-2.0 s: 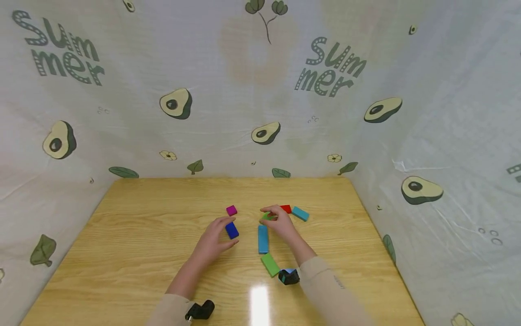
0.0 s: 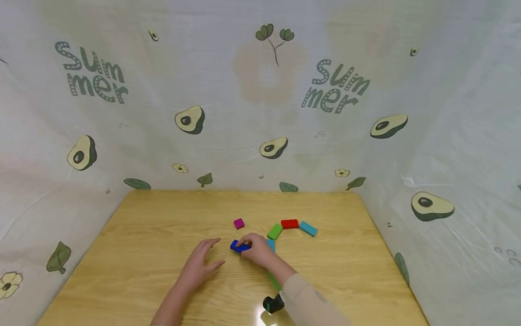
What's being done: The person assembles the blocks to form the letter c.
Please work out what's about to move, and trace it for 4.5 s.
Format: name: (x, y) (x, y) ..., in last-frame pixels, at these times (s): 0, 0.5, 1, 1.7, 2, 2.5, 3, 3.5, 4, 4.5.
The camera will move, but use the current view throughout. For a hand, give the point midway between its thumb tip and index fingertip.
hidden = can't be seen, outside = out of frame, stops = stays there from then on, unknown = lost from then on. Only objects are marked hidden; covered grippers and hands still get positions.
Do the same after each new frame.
dark blue rectangular block: (240, 246) (262, 248) (285, 254) (307, 264) (314, 269) (320, 276) (320, 279) stops
left hand: (222, 253) (241, 251) (262, 253) (276, 256) (280, 257) stops
right hand: (239, 254) (261, 255) (285, 260) (309, 271) (315, 276) (322, 284) stops

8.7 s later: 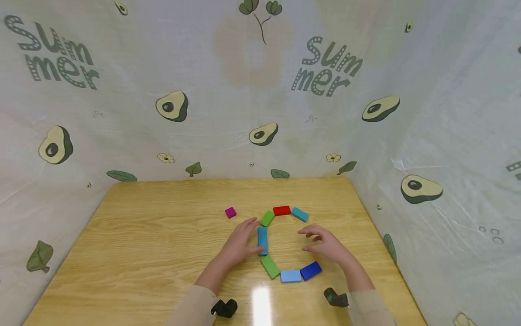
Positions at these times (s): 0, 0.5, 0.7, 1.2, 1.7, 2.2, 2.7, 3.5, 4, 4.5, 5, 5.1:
small magenta square block: (230, 212) (230, 212) (230, 212) (230, 212) (230, 212) (229, 213) (229, 213) (233, 213) (247, 216) (264, 222) (281, 227) (284, 229)
left hand: (264, 238) (246, 230) (239, 229) (221, 229) (211, 232) (207, 236) unknown
right hand: (303, 243) (278, 227) (268, 224) (247, 218) (231, 218) (228, 218) (225, 217) (229, 218) (244, 220) (260, 226) (278, 231) (281, 233)

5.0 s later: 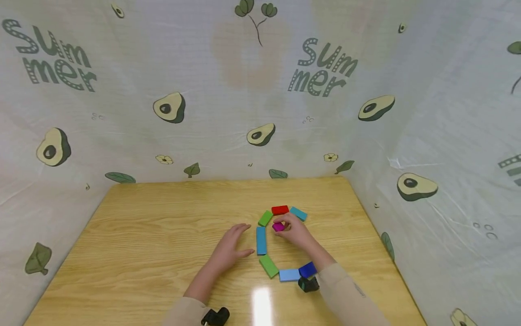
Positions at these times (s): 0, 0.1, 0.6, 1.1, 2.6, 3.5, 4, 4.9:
small magenta square block: (278, 226) (282, 228) (298, 239) (312, 248) (325, 258) (323, 259) stops
left hand: (252, 241) (254, 242) (263, 245) (267, 247) unknown
right hand: (276, 231) (279, 232) (296, 243) (311, 252) (325, 262) stops

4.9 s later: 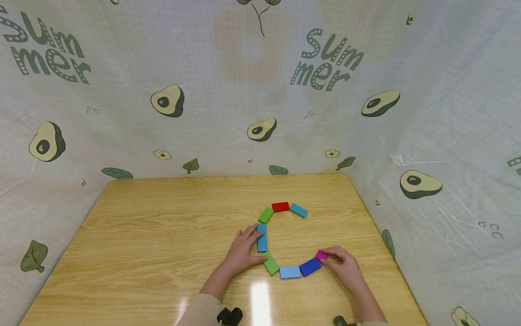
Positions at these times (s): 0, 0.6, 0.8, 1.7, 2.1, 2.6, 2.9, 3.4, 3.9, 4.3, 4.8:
right hand: (324, 258) (324, 259) (324, 259) (317, 268) (316, 270) (315, 267) (318, 265) (324, 261) (322, 259) (323, 258) (324, 254)

